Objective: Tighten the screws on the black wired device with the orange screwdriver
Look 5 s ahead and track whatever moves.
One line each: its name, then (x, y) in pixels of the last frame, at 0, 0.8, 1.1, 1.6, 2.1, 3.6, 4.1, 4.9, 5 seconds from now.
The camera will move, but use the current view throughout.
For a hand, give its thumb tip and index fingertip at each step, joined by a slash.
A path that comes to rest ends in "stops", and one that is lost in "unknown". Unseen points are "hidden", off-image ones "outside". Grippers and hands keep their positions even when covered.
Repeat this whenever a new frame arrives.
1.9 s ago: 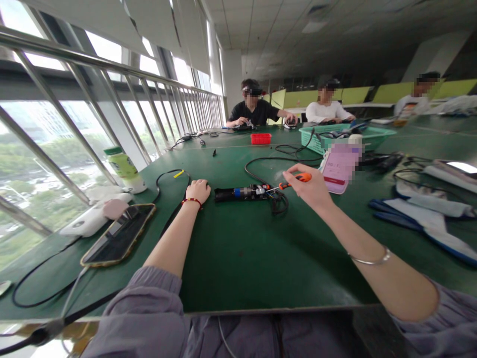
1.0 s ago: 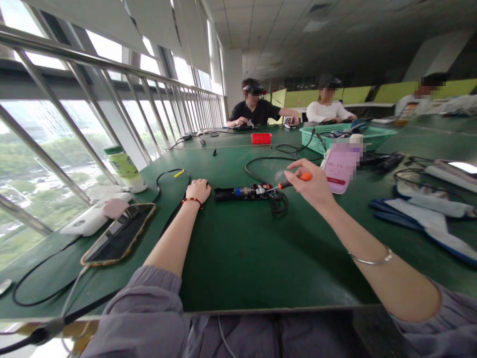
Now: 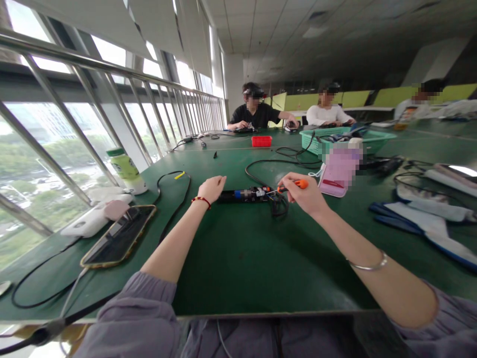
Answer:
orange screwdriver: (287, 187) (268, 204) (272, 206) (271, 209) (280, 191) stops
black wired device: (243, 196) (224, 186) (192, 184) (190, 180) (203, 174) (251, 195) (252, 195) (254, 190) (254, 190)
left hand: (226, 179)/(225, 186) (228, 190)/(221, 187) (199, 185)/(190, 182) (191, 182)/(190, 176) (206, 178)/(204, 171) (211, 187)/(215, 188) (211, 188)/(215, 191) (237, 201)/(241, 206) (253, 206)/(256, 212)
right hand: (283, 180)/(281, 189) (265, 214)/(259, 202) (266, 216)/(261, 206) (268, 219)/(261, 210) (274, 198)/(271, 189) (276, 198)/(273, 188) (272, 201)/(270, 187) stops

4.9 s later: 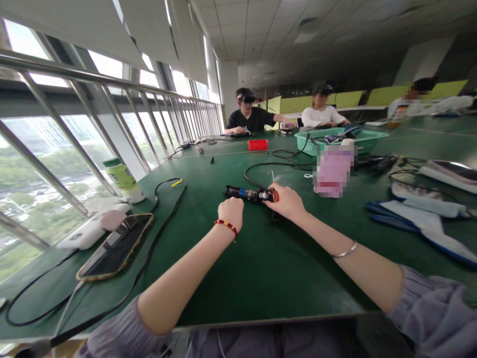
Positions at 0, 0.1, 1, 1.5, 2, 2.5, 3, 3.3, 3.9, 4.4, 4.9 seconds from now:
left hand: (233, 207)/(238, 211) (250, 211)/(253, 216) (256, 209)/(259, 211) (257, 209)/(260, 210) (256, 205)/(258, 206) (253, 203)/(255, 205) (251, 196)/(254, 198) (251, 195)/(253, 198) (253, 197)/(253, 199) (247, 202)/(251, 201) (251, 210)/(253, 213)
right hand: (267, 202)/(268, 192) (267, 203)/(268, 193) (270, 202)/(267, 194) (270, 203)/(266, 195) (271, 204)/(265, 196) (269, 204)/(263, 196) stops

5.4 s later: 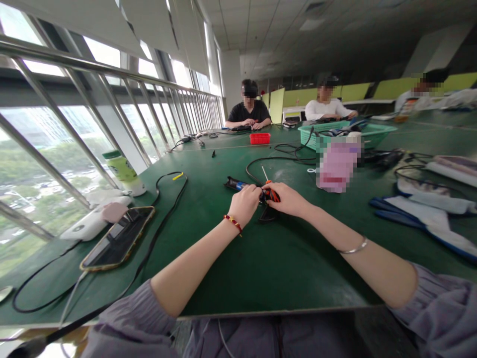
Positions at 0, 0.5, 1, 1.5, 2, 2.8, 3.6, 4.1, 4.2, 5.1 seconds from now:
orange screwdriver: (271, 191) (271, 190) (283, 170) (288, 177) (284, 182) (285, 179) (284, 178) (284, 177) (285, 179) (281, 175)
left hand: (257, 196)/(259, 197) (259, 198)/(260, 199) (258, 197)/(258, 199) (260, 201)/(263, 192) (256, 196)/(255, 193) (255, 195)/(256, 194) (253, 195)/(255, 195) (253, 196)/(256, 193) (252, 196)/(256, 192) (247, 197)/(255, 191)
right hand: (268, 202)/(262, 191) (268, 202)/(262, 190) (274, 188)/(274, 162) (294, 164)/(284, 176) (291, 167)/(283, 182) (287, 169)/(282, 175) (282, 177)/(282, 170) (281, 179)/(281, 169) stops

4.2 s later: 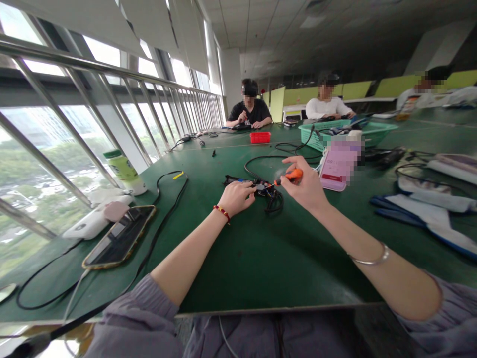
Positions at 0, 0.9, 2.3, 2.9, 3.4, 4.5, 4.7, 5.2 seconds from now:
left hand: (252, 195)/(256, 191) (248, 196)/(255, 190) (255, 204)/(261, 189) (261, 207)/(259, 190) unknown

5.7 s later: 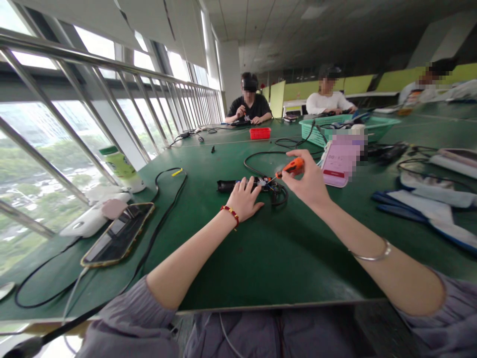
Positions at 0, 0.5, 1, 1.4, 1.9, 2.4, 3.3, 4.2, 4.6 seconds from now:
right hand: (284, 173)/(286, 157) (283, 171)/(286, 161) (283, 170)/(284, 171) (282, 171)/(284, 171) (283, 171)/(284, 168) (284, 172)/(285, 161) (283, 172)/(285, 163) (284, 171)/(287, 159) (285, 172)/(287, 159)

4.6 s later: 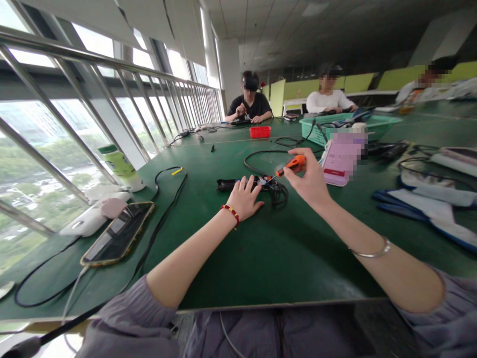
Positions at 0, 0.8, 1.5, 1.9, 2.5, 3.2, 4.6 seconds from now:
right hand: (285, 170)/(288, 157) (284, 170)/(284, 170) (284, 169)/(285, 166) (283, 170)/(287, 158) (284, 170)/(285, 167) (283, 170)/(285, 166) (286, 169)/(288, 170)

